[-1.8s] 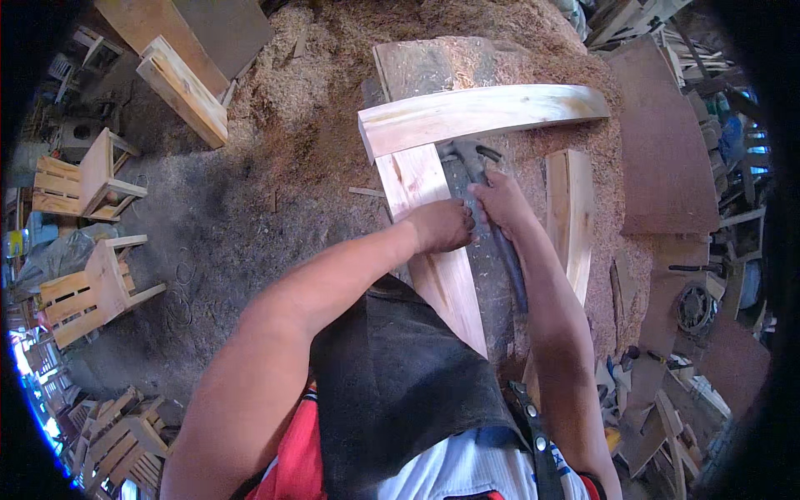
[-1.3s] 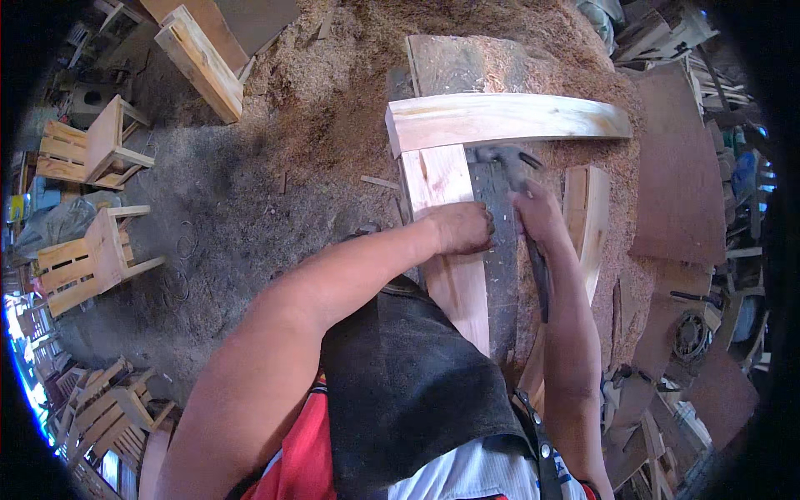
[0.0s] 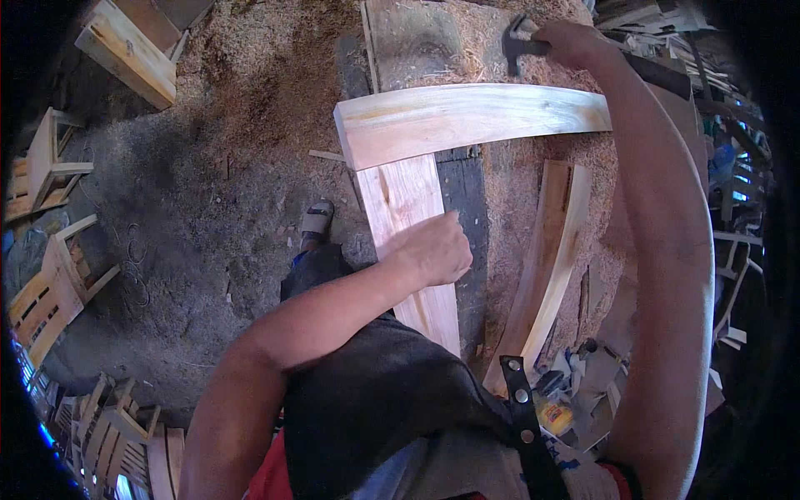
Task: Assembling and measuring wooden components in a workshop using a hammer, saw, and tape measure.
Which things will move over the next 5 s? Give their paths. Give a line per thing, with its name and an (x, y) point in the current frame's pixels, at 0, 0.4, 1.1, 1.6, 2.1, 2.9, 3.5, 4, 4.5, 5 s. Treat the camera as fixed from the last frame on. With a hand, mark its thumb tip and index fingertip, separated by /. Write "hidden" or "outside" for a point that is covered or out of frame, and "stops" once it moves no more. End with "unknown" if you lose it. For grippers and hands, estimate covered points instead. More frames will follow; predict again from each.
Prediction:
black-handled claw hammer: (592, 57) (584, 47) (471, 15) (525, 32) (533, 76) (494, 269) (493, 290) stops
orange and black tape measure: hidden hidden hidden hidden hidden (508, 415) (500, 407) (523, 429) (485, 432) (478, 446)
left hand: (468, 266)/(443, 265) (466, 264)/(443, 263) (465, 266)/(447, 267) (467, 266)/(445, 265) (467, 267)/(440, 264) (455, 242)/(428, 224) (464, 247)/(451, 222) (469, 289)/(467, 264) (476, 406)/(469, 390) (401, 127)/(383, 125)
right hand: (556, 50)/(545, 42) (539, 44)/(523, 32) (422, 31)/(412, 15) (478, 34)/(461, 19) (488, 62)/(475, 53) (490, 281)/(501, 269) (486, 393)/(495, 393) (514, 417)/(523, 417) (476, 406)/(482, 389) (454, 410)/(465, 401)

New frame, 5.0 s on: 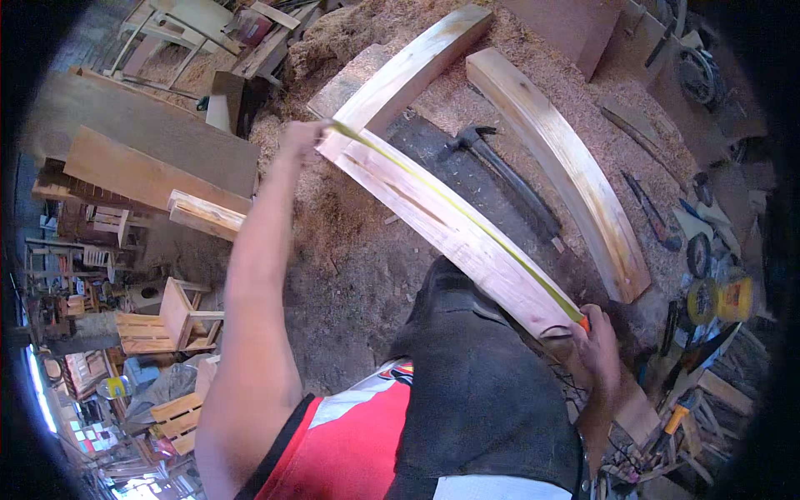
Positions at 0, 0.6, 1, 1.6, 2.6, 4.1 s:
orange and black tape measure: (585, 324) (561, 330) (553, 340) (629, 422) (637, 428) (628, 431)
left hand: (337, 130)/(334, 138) (310, 142)/(306, 142) (336, 121)/(321, 114) unknown
right hand: (573, 326)/(583, 310) (555, 328)/(561, 326) (560, 337)/(565, 332) (629, 416)/(634, 412) (633, 417)/(636, 414) (685, 267)/(685, 271)

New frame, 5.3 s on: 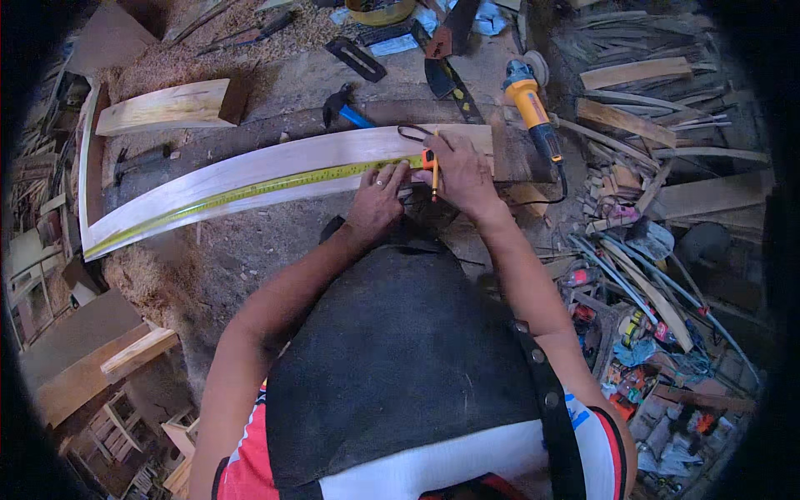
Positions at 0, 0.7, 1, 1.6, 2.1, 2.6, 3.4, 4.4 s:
orange and black tape measure: (432, 159) (500, 163) (521, 162) (504, 159) (499, 165) (518, 166) stops
yellow pencil: (435, 179) (505, 180) (521, 174) (504, 170) (490, 183) (482, 147) (478, 139) (472, 143)
left hand: (399, 203)/(400, 181) (384, 157)/(382, 144) (383, 218)/(382, 190) (343, 208)/(331, 177) (340, 207)/(331, 175) (339, 207)/(331, 181) (341, 215)/(330, 177) (342, 215)/(330, 175)
right hand: (426, 166)/(432, 143) (495, 174)/(501, 150) (518, 165)/(523, 149) (498, 166)/(502, 145) (476, 156)/(482, 134) (462, 140)/(455, 142) (460, 139)/(455, 145) (451, 145)/(455, 149)

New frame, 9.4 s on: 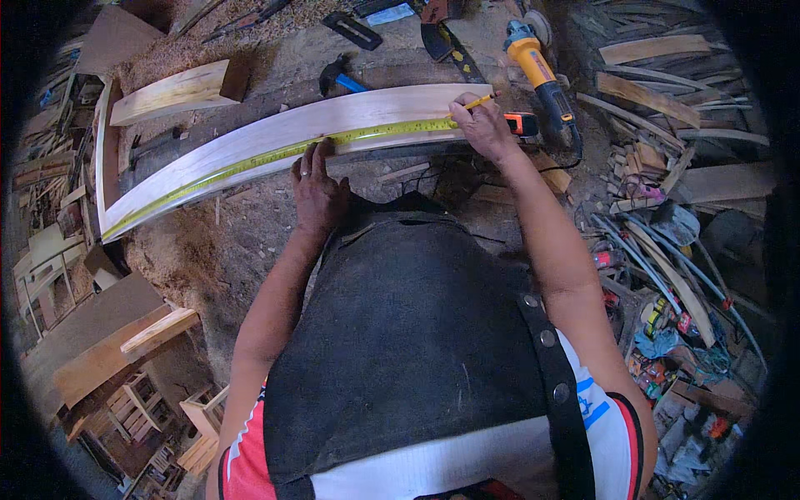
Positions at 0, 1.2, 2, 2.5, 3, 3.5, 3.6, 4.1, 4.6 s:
yellow pencil: (474, 104) (474, 104) (473, 104) (484, 101) (463, 112) (486, 101) (493, 106) (460, 109) (458, 107)
right hand: (450, 107)/(455, 106) (452, 106)/(456, 108) (452, 107)/(455, 107) (457, 101)/(456, 106) (439, 112)/(437, 107) (462, 98)/(454, 100) (469, 101)/(461, 103) (436, 111)/(433, 111) (432, 111)/(432, 113)

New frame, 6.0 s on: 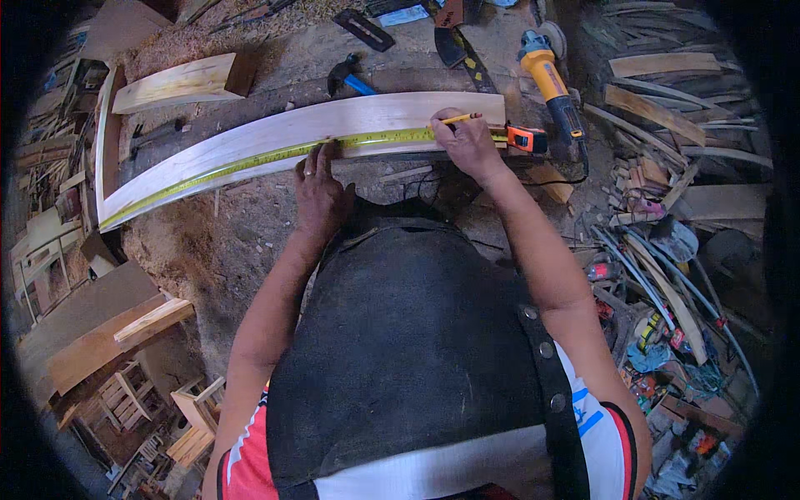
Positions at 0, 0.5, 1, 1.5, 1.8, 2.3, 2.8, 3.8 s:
yellow pencil: (458, 119) (441, 124) (452, 117) (460, 108) (464, 109) (457, 103) (459, 101) (497, 124)
left hand: (347, 189)/(334, 151) (344, 189)/(329, 144) (351, 187)/(334, 147) (352, 188)/(336, 145) (351, 188)/(336, 148) (353, 181)/(343, 153) (399, 134)/(382, 139) (397, 137)/(373, 138)
right hand: (430, 124)/(433, 120) (429, 129)/(431, 129) (429, 124)/(432, 125) (437, 118)/(441, 119) (437, 118)/(441, 121) (437, 115)/(440, 117) (440, 113)/(441, 117) (471, 123)/(471, 122)

